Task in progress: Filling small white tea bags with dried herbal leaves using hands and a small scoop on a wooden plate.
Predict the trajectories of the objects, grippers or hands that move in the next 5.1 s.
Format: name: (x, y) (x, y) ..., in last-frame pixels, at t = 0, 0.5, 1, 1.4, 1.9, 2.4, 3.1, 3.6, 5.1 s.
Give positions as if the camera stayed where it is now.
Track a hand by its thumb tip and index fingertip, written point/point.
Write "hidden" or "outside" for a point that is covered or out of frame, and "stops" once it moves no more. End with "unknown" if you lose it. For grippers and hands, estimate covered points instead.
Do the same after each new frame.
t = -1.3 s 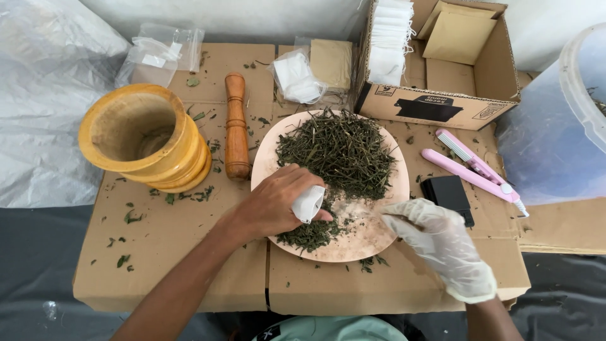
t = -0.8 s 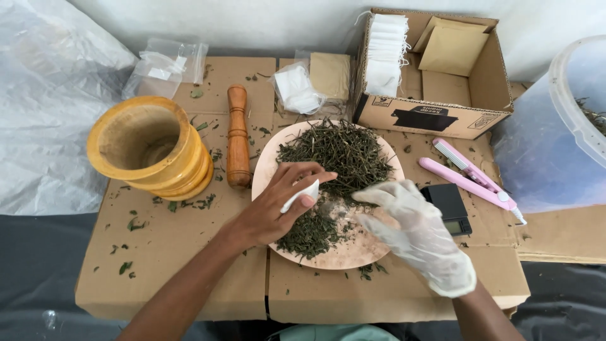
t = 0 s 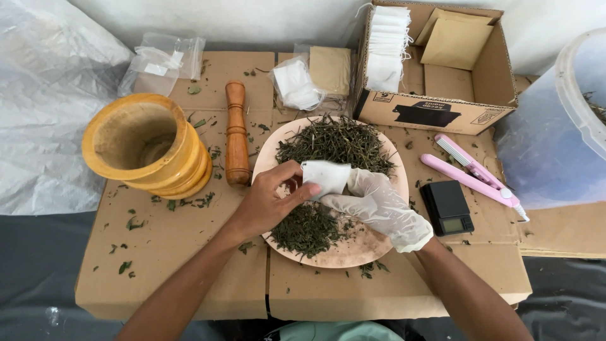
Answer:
small white tea bag: (326, 177) (301, 179) (291, 185) (302, 182) (306, 186) (310, 192) (315, 188) (312, 187) (308, 183)
clear plastic scoop: (352, 212) (352, 212) (351, 204) (349, 214) (337, 221) (363, 204) (341, 187) (329, 184) (357, 218)
left hand: (316, 192)/(307, 188) (314, 185)/(305, 175) (314, 189)/(311, 184) (315, 194)/(313, 177) (309, 193)/(300, 188) (320, 221)/(310, 185) (328, 214)/(323, 165) (320, 207)/(322, 171) (322, 198)/(319, 166)
right hand: (309, 207)/(316, 190) (359, 228)/(363, 208) (379, 225)/(382, 209) (371, 224)/(368, 210) (360, 225)/(351, 214) (398, 207)/(387, 203) (363, 194)/(344, 193) (380, 202)/(341, 185) (367, 198)/(364, 200)

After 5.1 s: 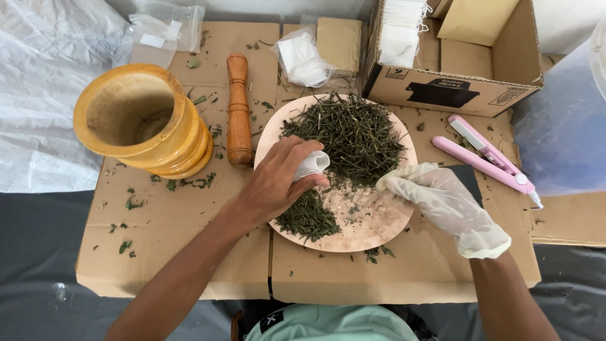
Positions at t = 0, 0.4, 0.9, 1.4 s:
clear plastic scoop: (363, 203) (341, 206) (343, 200) (339, 195)
right hand: (374, 182)/(370, 184) (364, 181)/(359, 187) (370, 178)/(364, 186) (369, 176)/(353, 181)

